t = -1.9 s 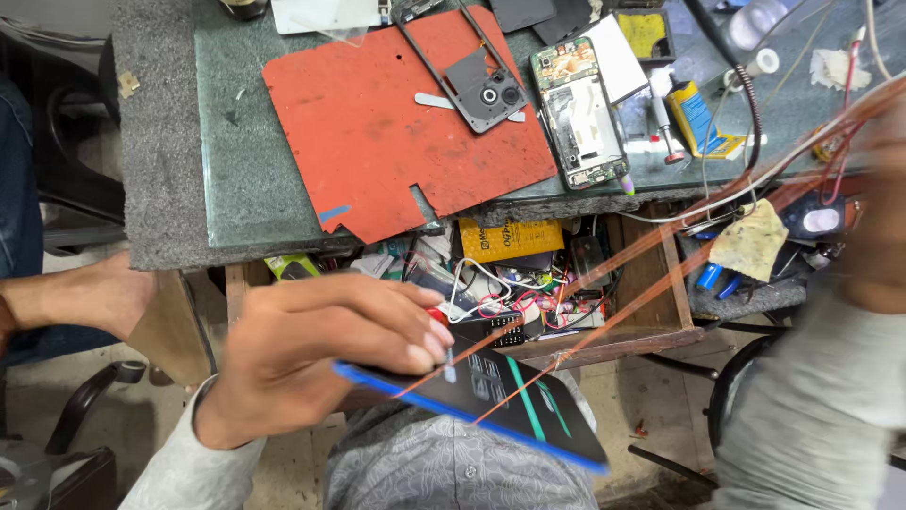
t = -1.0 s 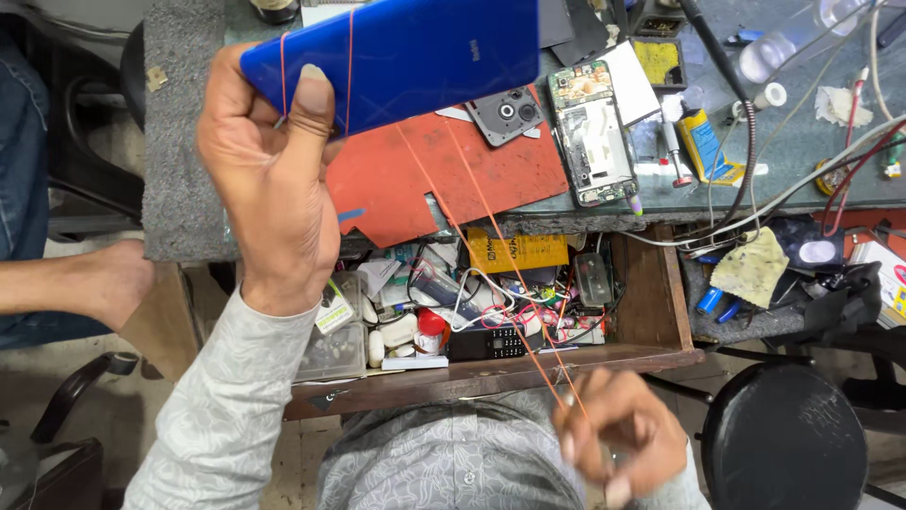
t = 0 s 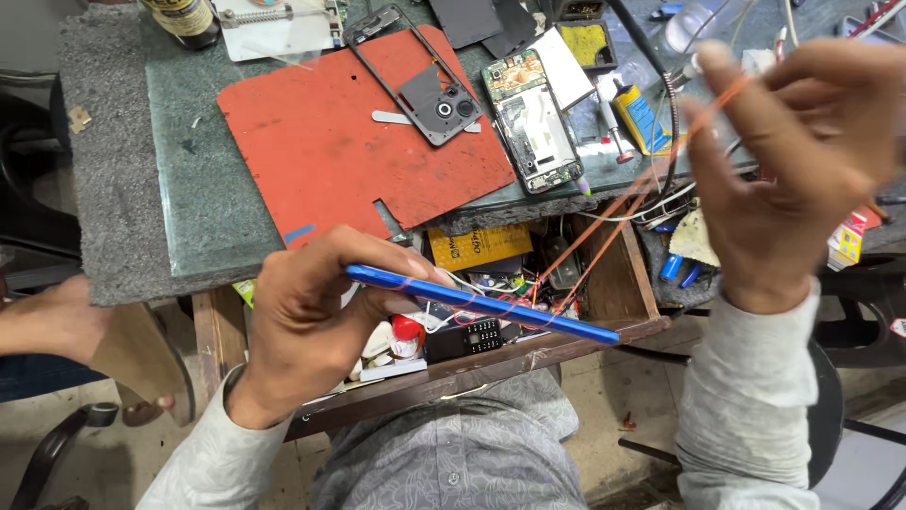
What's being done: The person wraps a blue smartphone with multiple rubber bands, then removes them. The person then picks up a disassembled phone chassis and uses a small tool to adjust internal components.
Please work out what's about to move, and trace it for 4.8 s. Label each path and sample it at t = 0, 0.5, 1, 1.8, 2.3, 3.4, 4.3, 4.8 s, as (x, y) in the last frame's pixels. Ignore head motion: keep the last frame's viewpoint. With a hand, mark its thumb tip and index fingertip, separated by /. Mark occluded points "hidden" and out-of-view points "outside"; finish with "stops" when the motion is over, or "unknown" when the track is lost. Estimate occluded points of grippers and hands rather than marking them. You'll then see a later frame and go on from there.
blue smartphone: (481, 303) (397, 182) (418, 248) (379, 309) (367, 310) (376, 301) (427, 231) (437, 194)
orange rubber band: (616, 220) (428, 188) (416, 243) (385, 305) (377, 309) (383, 298) (442, 234) (443, 198)
left hand: (402, 285)/(401, 266) (328, 199)/(319, 202) (349, 273)/(350, 239) (346, 363)/(344, 371) (325, 404)/(351, 366) (348, 389)/(351, 358) (363, 221)/(380, 198) (424, 170)/(430, 138)
right hand: (701, 138)/(716, 80) (510, 365)/(511, 322) (571, 242)/(518, 240) (462, 284)/(488, 255) (439, 289)/(487, 292) (474, 274)/(473, 265) (506, 238)/(482, 211) (470, 274)/(489, 234)

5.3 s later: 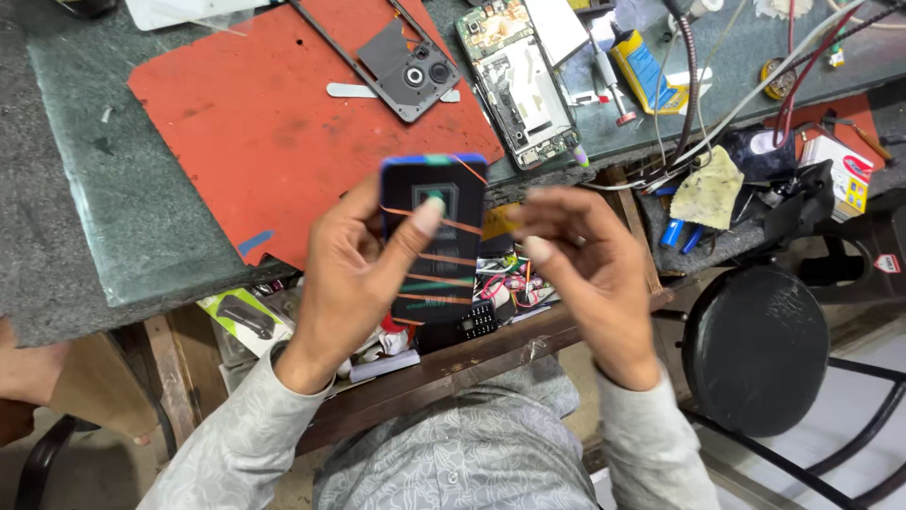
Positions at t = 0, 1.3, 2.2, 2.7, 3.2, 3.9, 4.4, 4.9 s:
blue smartphone: (432, 238) (466, 251) (466, 260) (428, 239) (398, 222) (396, 223) stops
orange rubber band: (437, 248) (469, 256) (469, 266) (432, 255) (408, 236) (408, 239) (409, 244) (402, 239)
left hand: (433, 215)/(444, 193) (444, 240)/(457, 217) (449, 251)/(455, 225) (404, 203)/(406, 184) (401, 200)/(375, 171) (406, 204)/(375, 170) (406, 209)/(376, 166) (394, 207)/(367, 166)
right hand: (533, 248)/(538, 199) (533, 225)/(523, 198) (523, 243)/(520, 217) (560, 210)/(540, 207) (534, 289)/(520, 285) (523, 295)/(515, 284) (515, 300)/(515, 286) (473, 304)/(468, 278)

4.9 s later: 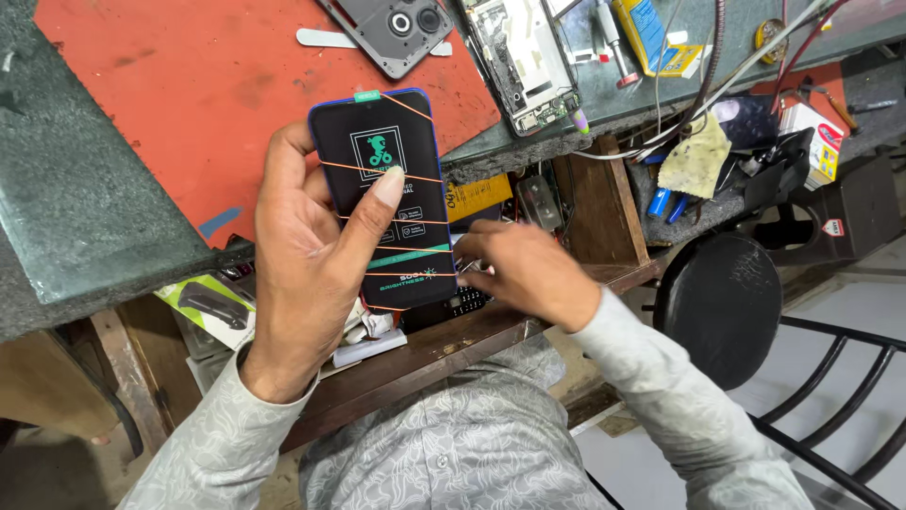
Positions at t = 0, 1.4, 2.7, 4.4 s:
blue smartphone: (385, 201) (442, 267) (422, 208) outside
orange rubber band: (401, 217) (440, 279) hidden outside
pink rubber band: hidden (495, 184) (400, 158) (587, 211)
left hand: (392, 180)/(355, 131) (458, 266)/(461, 162) (393, 223)/(347, 92) outside
right hand: (465, 282)/(460, 255) (520, 189)/(526, 173) (451, 243)/(463, 201) (685, 389)/(748, 385)

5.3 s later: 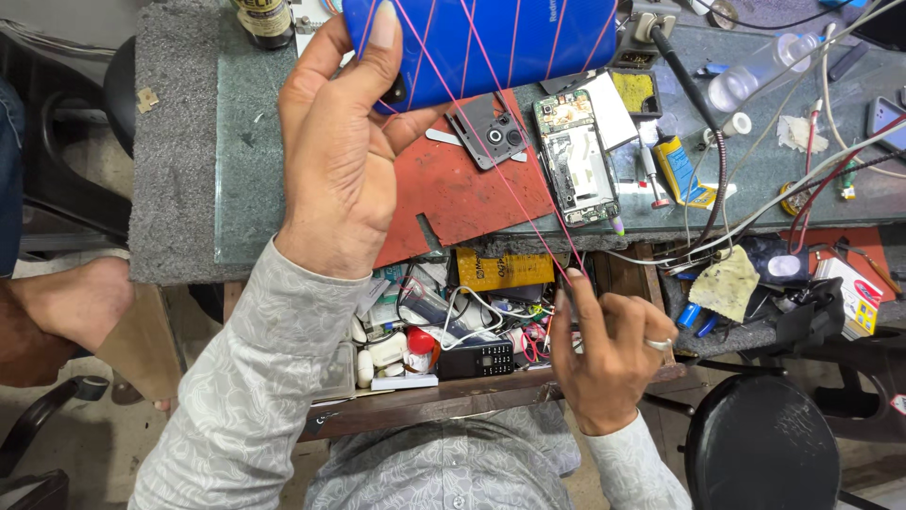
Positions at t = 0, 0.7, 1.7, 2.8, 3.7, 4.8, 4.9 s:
blue smartphone: (481, 40) (550, 109) (570, 235) (505, 204) (497, 217) (426, 126) (424, 128)
orange rubber band: (488, 45) (565, 110) (576, 243) (521, 230) (514, 235) (428, 139) (425, 142)
pink rubber band: (503, 149) (512, 144) (521, 220) (525, 216) (504, 218) (428, 122) (426, 126)
left hand: (382, 24)/(396, 10) (423, 93)/(455, 87) (443, 160)/(464, 146) (436, 163)/(433, 150) (436, 182)/(438, 170) (350, 78)/(455, 82) (350, 86)/(449, 82)
right hand: (569, 299)/(577, 274) (596, 247)/(615, 200) (620, 224)/(690, 169) (560, 339)/(566, 275) (584, 291)/(611, 234) (514, 183)/(507, 177) (501, 194)/(501, 183)

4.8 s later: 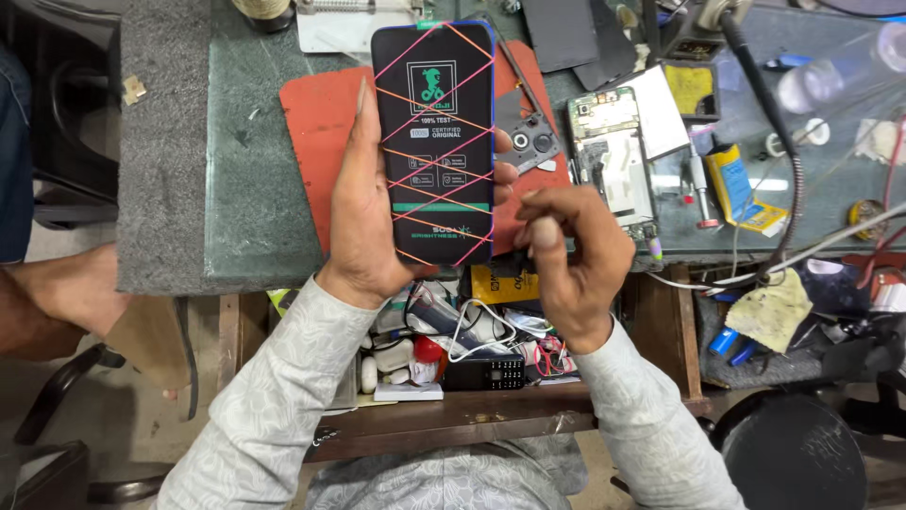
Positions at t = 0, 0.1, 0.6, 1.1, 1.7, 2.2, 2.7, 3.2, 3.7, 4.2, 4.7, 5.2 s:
blue smartphone: (436, 144) (433, 146) (476, 198) (496, 214) (496, 218) (470, 187) (437, 168) (447, 166) (421, 151) (409, 149) stops
orange rubber band: (437, 160) (435, 163) (471, 213) (490, 230) (488, 231) (467, 199) (442, 175) (450, 172) (428, 159) (415, 160) stops
pink rubber band: (439, 140) (436, 144) (477, 199) (499, 217) (497, 222) (470, 187) (439, 164) (448, 162) (425, 146) (414, 148) (412, 157) (412, 158)
left hand: (345, 87)/(473, 91) (345, 96)/(466, 91) (414, 127)/(513, 159) (446, 143)/(532, 178) (451, 144)/(536, 185) (405, 129)/(504, 137) (372, 122)/(457, 113) (373, 127)/(468, 92) (331, 118)/(455, 98) (320, 124)/(446, 122) (322, 133)/(443, 131) (321, 132)/(443, 132)
right hand: (538, 215)/(530, 202) (521, 226)/(523, 209) (560, 216)/(566, 197) (552, 217)/(564, 210) (554, 221)/(562, 218) (565, 214)/(557, 205) (463, 299)/(520, 206) (471, 271)/(520, 220) (475, 255)/(517, 218) (473, 246)/(505, 225) (458, 251)/(504, 231) (462, 251)/(506, 233)

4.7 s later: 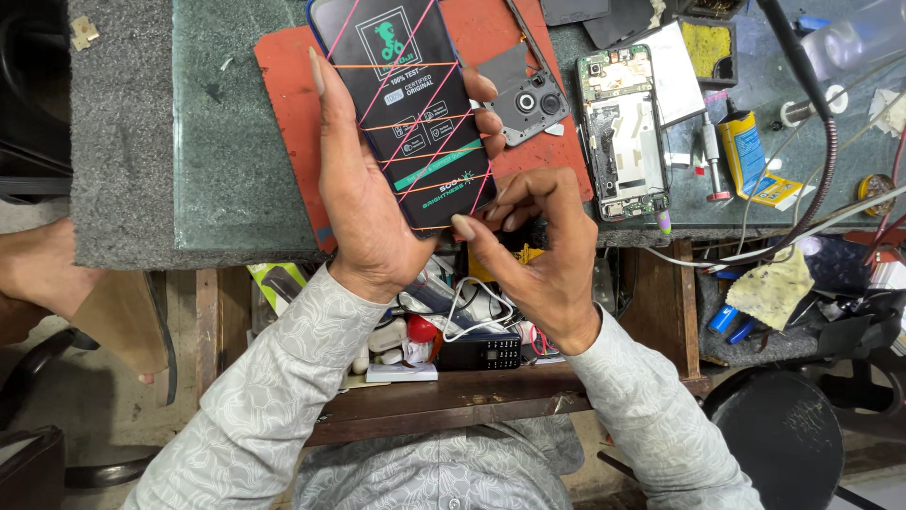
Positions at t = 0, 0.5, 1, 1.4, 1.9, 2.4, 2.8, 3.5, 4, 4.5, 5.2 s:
blue smartphone: (405, 106) (404, 107) (404, 107) (404, 105) (402, 108) (400, 111) (403, 109) (358, 75) (372, 87) (354, 81) (358, 87)
orange rubber band: (413, 120) (414, 121) (413, 122) (414, 122) (411, 121) (407, 121) (411, 125) (372, 94) (393, 103) (365, 98) (370, 104)
pink rubber band: (412, 109) (411, 110) (411, 110) (411, 108) (408, 110) (406, 112) (409, 114) (367, 80) (381, 92) (361, 86) (365, 92)
right hand: (461, 221)/(512, 199) (464, 221)/(514, 200) (461, 223)/(516, 199) (458, 221)/(517, 195) (473, 215)/(522, 196) (453, 232)/(512, 188) (442, 234)/(507, 194) (472, 224)/(454, 219) (432, 229)/(433, 242) (436, 240)/(427, 237) (432, 247)/(423, 231)

